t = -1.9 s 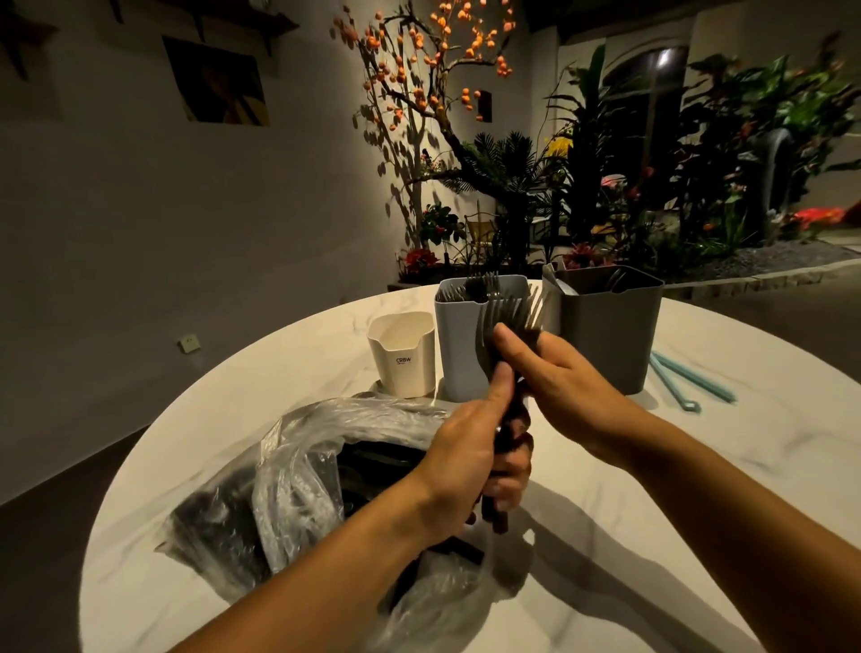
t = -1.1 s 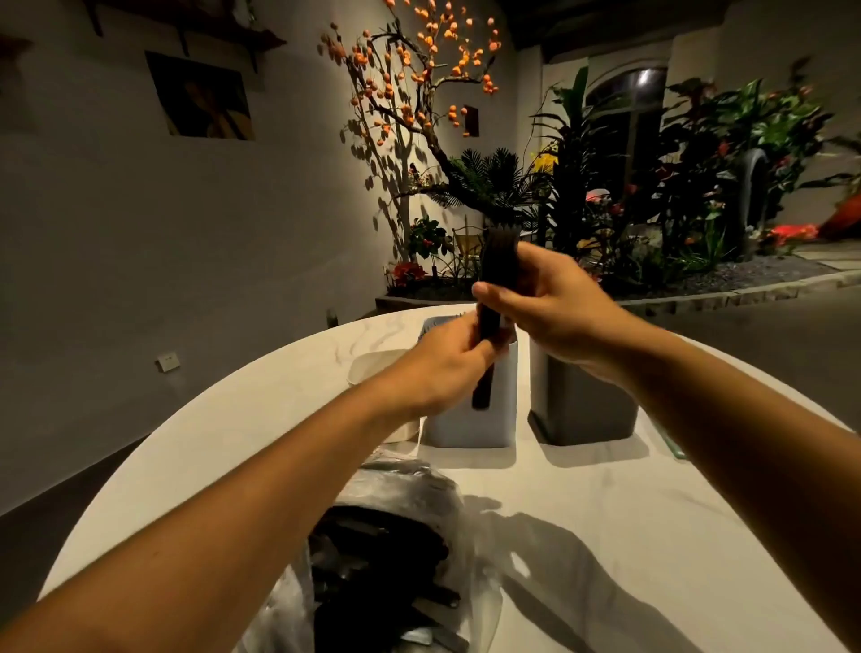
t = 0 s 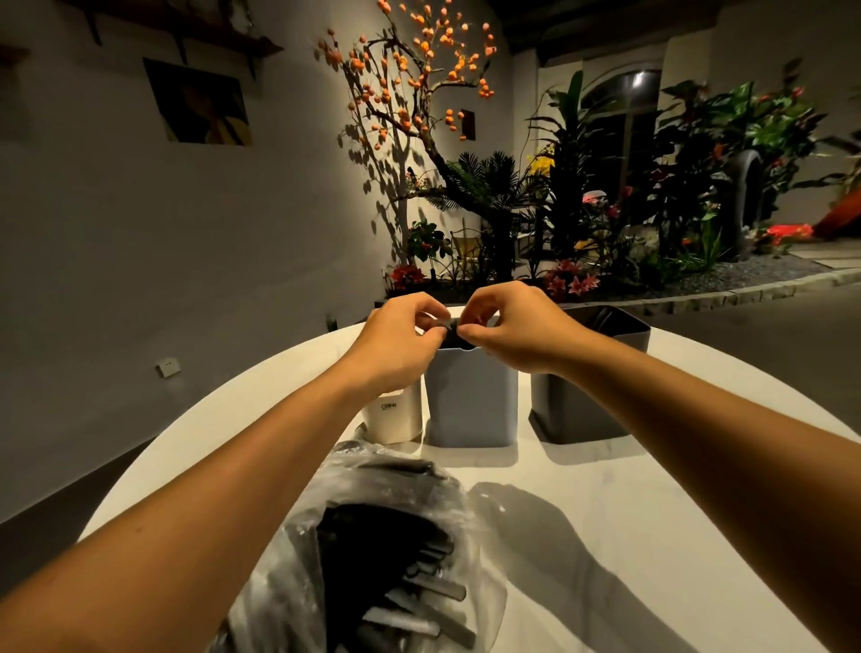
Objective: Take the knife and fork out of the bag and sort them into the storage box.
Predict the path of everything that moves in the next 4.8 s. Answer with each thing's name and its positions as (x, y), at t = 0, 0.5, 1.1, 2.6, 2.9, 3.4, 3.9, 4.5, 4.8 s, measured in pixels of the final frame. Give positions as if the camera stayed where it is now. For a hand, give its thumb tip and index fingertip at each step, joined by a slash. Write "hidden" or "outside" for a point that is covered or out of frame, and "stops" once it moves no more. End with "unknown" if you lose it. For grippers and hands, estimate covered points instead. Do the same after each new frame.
clear plastic bag of cutlery: (363, 559) (363, 559) (331, 543) (331, 560) (338, 549) (324, 563) (326, 557) (326, 561) (329, 564)
left hand: (443, 323)/(451, 314) (366, 454)/(362, 460) (371, 567)/(347, 494) (381, 515)/(409, 480) (318, 491)/(346, 483) (355, 501)/(378, 490) (315, 503)/(349, 478) (298, 484)/(324, 463) (301, 481)/(318, 458)
right hand: (456, 325)/(455, 325) (397, 503)/(404, 498) (379, 645)/(358, 542) (398, 549)/(392, 488) (437, 510)/(428, 494) (383, 542)/(397, 494) (417, 534)/(417, 492) (403, 536)/(405, 496) (416, 513)/(421, 485)

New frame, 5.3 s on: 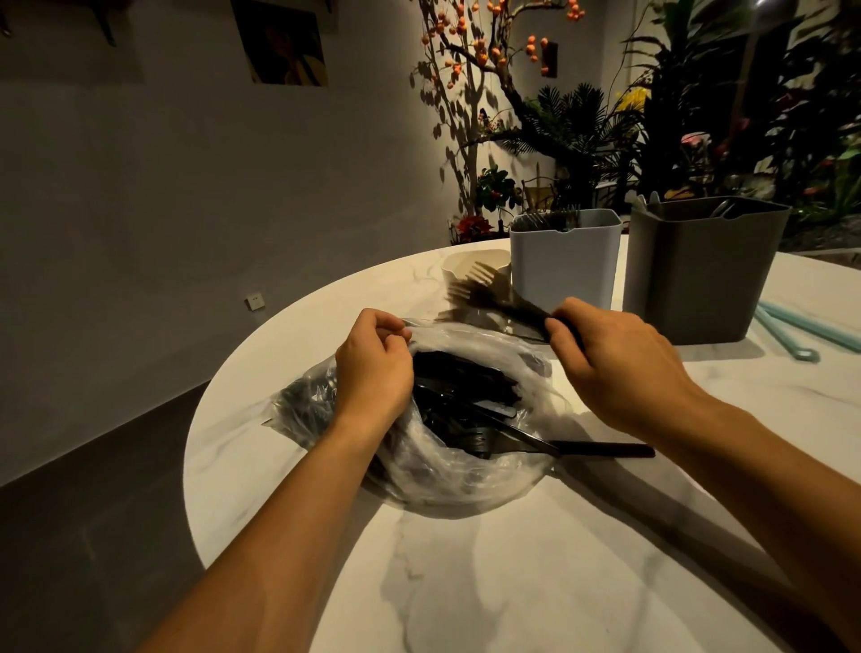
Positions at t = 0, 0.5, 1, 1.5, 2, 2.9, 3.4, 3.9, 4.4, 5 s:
clear plastic bag of cutlery: (420, 424) (385, 409) stops
bunch of black plastic forks: (525, 314) (487, 331) (473, 335) (464, 326) (460, 331) (466, 328) (471, 333) (557, 266) (600, 111) (596, 168)
left hand: (386, 333)/(402, 325) (490, 315)/(504, 320) (482, 313)/(510, 325) (464, 305)/(509, 317) (433, 291)/(463, 318) (447, 286)/(495, 315) (488, 315)/(498, 335) (588, 260)/(582, 302) (595, 138)/(615, 141) (594, 187)/(592, 168)
right hand: (541, 321)/(541, 331) (490, 344)/(471, 334) (477, 356)/(464, 317) (486, 350)/(472, 345) (496, 345)/(484, 339) (486, 354)/(495, 359) (507, 281)/(513, 269) (533, 213)/(524, 216) (602, 49)/(596, 47) (572, 136)/(579, 135)

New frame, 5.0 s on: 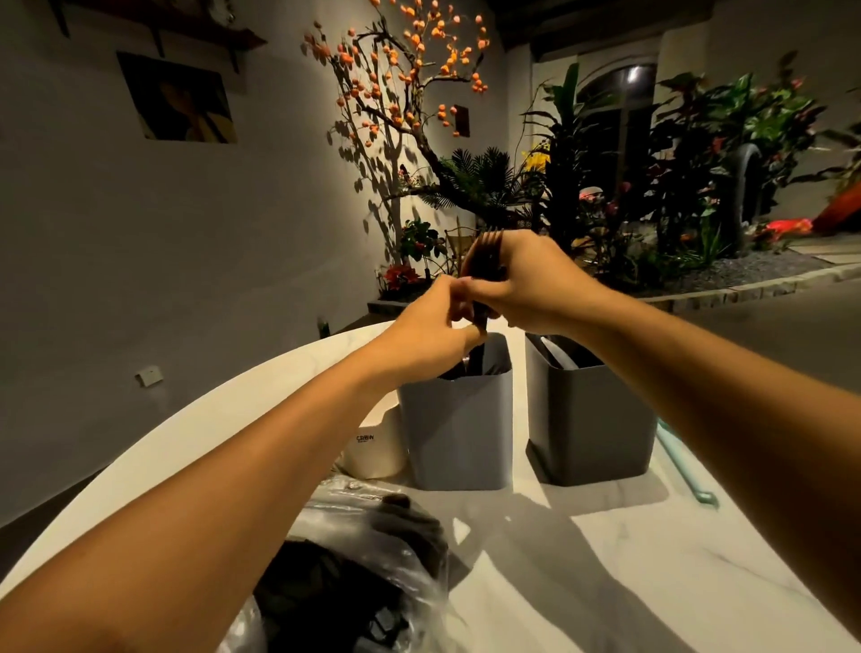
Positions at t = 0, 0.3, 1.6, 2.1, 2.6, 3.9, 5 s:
clear plastic bag of cutlery: (350, 572) (350, 572) (350, 572) (350, 572) (285, 599) outside outside
bunch of black plastic forks: (480, 310) (466, 356) hidden hidden hidden hidden hidden
bunch of black plastic forks: hidden hidden hidden hidden (357, 607) (360, 590) (418, 568)
left hand: (481, 326)/(479, 301) (433, 334)/(469, 303) (361, 498)/(389, 496) (327, 565)/(367, 551) (311, 539)/(339, 537) (213, 538)/(276, 532) (270, 539)/(327, 523)
right hand: (450, 280)/(459, 276) (454, 324)/(472, 313) (387, 580)/(385, 566) outside/(357, 631) outside/(333, 591) (370, 626)/(373, 565) (384, 584)/(398, 568)

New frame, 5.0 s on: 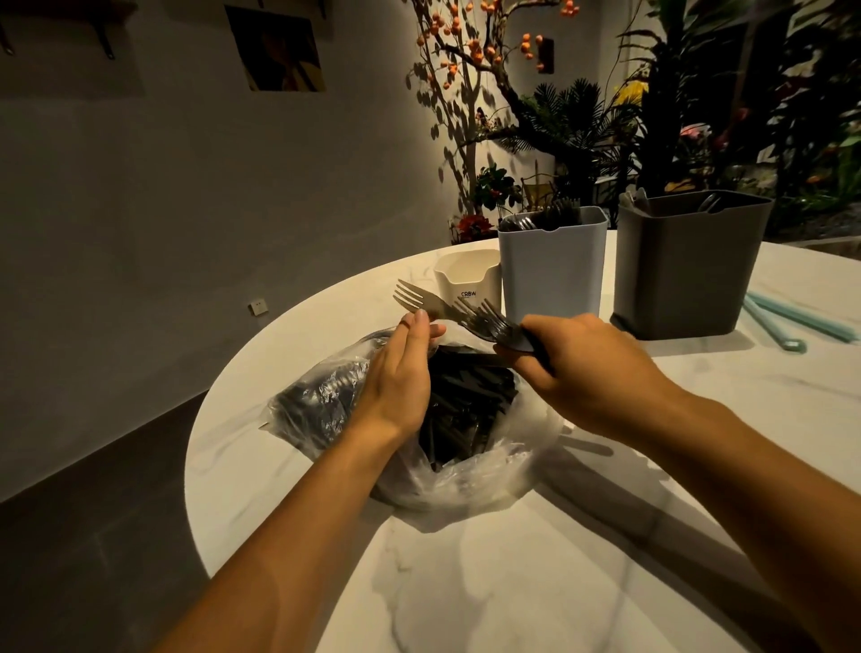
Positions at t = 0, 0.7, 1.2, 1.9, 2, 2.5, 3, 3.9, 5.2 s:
clear plastic bag of cutlery: (417, 431) (423, 411) stops
bunch of black plastic forks: (525, 342) (602, 251) (516, 321) (510, 334) (517, 329) (547, 340) (529, 349) (530, 350) (582, 161)
left hand: (417, 309)/(451, 319) (392, 304)/(420, 313) (425, 290)/(466, 290) (474, 305)/(518, 315) (472, 303)/(516, 325) (554, 346)/(584, 339) (529, 329)/(553, 356) (532, 338)/(553, 361) (582, 194)/(577, 189)
right hand: (500, 346)/(507, 347) (572, 236)/(559, 252) (502, 310)/(488, 333) (523, 310)/(499, 329) (555, 287)/(534, 324) (561, 276)/(533, 296) (539, 307)/(528, 311) (543, 311)/(540, 309) (553, 127)/(561, 120)

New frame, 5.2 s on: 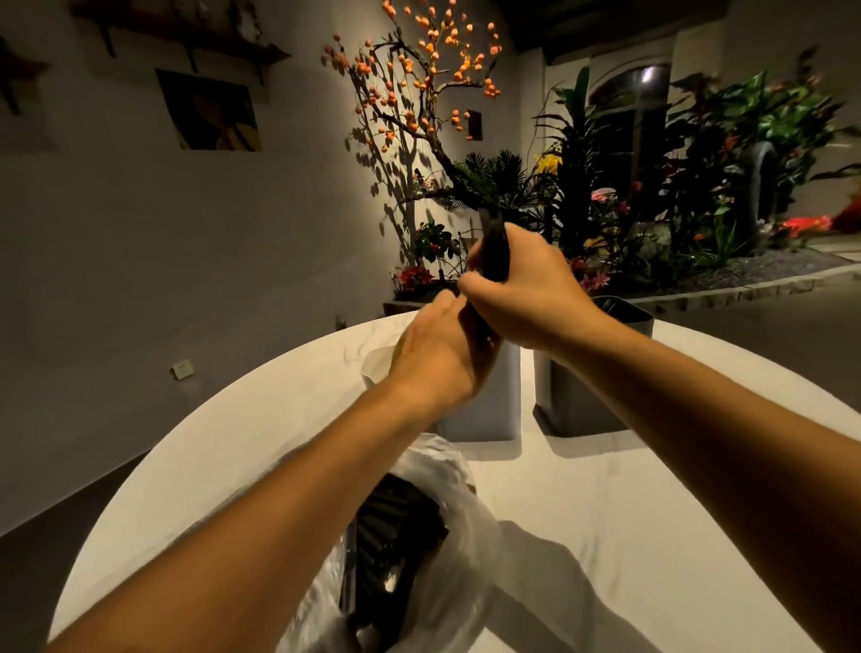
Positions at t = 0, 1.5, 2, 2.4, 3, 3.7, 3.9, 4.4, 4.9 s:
clear plastic bag of cutlery: (390, 545) (390, 545) (358, 551) (354, 550) (356, 546) (363, 541) (361, 535) (364, 544) (364, 544)
bunch of black plastic forks: (490, 296) (478, 322) stops
bunch of black plastic forks: hidden hidden hidden hidden (382, 492) (401, 481) (438, 462) (433, 417) (440, 395)
left hand: (492, 322)/(488, 315) (372, 406)/(396, 415) (352, 559)/(368, 469) (383, 561)/(384, 468) (371, 541)/(382, 465) (378, 519)/(369, 440) (352, 485)/(352, 424) (418, 397)/(439, 406) (414, 351)/(440, 349)
right hand: (459, 272)/(467, 263) (415, 529)/(388, 525) (410, 579)/(385, 491) (394, 549)/(371, 490) (376, 512)/(384, 482) (402, 467)/(437, 475) (442, 445)/(482, 480) (437, 407)/(443, 463) (453, 418)/(427, 438)

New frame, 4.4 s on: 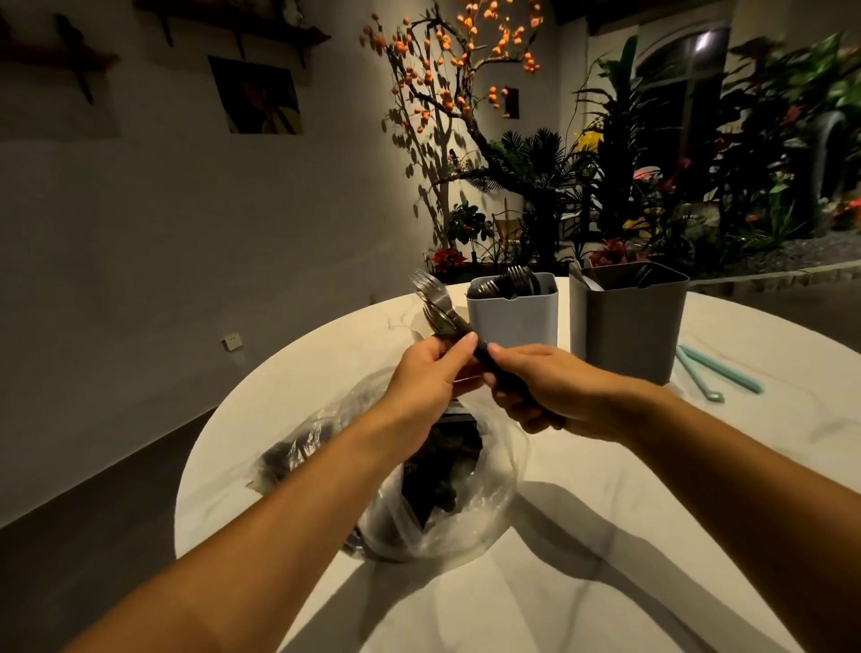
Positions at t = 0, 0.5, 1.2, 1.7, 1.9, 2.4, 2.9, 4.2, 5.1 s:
clear plastic bag of cutlery: (410, 471) (410, 471) (410, 471) (410, 471) (410, 471) (410, 471) (403, 478) (397, 458) (422, 471)
bunch of black plastic forks: (482, 353) (487, 337) (551, 202) (535, 245) (522, 280) stops
bunch of black plastic knives: hidden hidden hidden hidden hidden hidden hidden (486, 356) (468, 350)
left hand: (469, 337)/(486, 348) (465, 299)/(487, 299) (543, 217)/(540, 220) (540, 254)/(541, 250) (500, 264)/(502, 246) (455, 316)/(462, 328) (388, 490)/(411, 437) (369, 315)/(400, 346) (439, 240)/(444, 267)
right hand: (485, 345)/(491, 389) (498, 357)/(475, 374) (534, 168)/(538, 172) (526, 231)/(521, 213) (528, 266)/(530, 242) (472, 377)/(475, 386) (398, 491)/(400, 435) (501, 350)/(504, 381) (460, 373)/(479, 406)

